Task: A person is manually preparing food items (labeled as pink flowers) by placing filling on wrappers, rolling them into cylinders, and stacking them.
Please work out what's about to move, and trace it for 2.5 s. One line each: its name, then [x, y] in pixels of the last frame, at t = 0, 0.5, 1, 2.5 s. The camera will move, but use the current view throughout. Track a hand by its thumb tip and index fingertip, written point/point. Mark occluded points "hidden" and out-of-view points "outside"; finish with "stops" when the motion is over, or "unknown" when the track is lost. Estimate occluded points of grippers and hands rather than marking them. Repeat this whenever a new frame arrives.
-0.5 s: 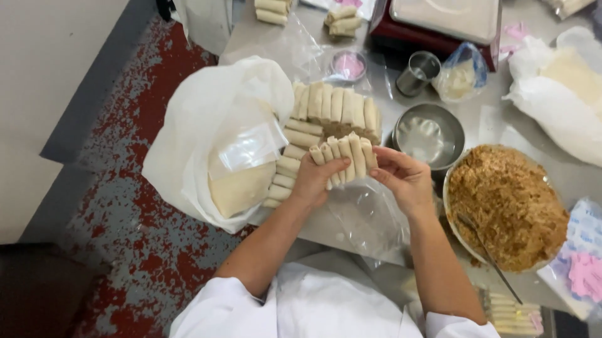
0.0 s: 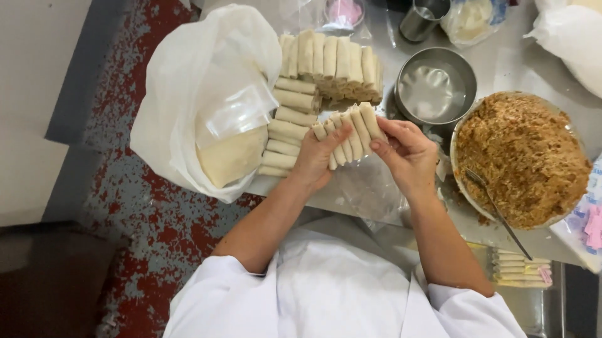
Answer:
bunch of spring rolls: [348, 134] [431, 155] [400, 240] [397, 219]
clear plastic bag: [369, 191] [369, 191] [383, 166] [359, 222]
left hand: [355, 124]/[347, 129] [405, 217]/[384, 174] [373, 219]/[361, 226] [395, 191]/[389, 191]
right hand: [369, 143]/[380, 120] [418, 180]/[470, 145] [404, 266]/[411, 213] [400, 230]/[393, 193]

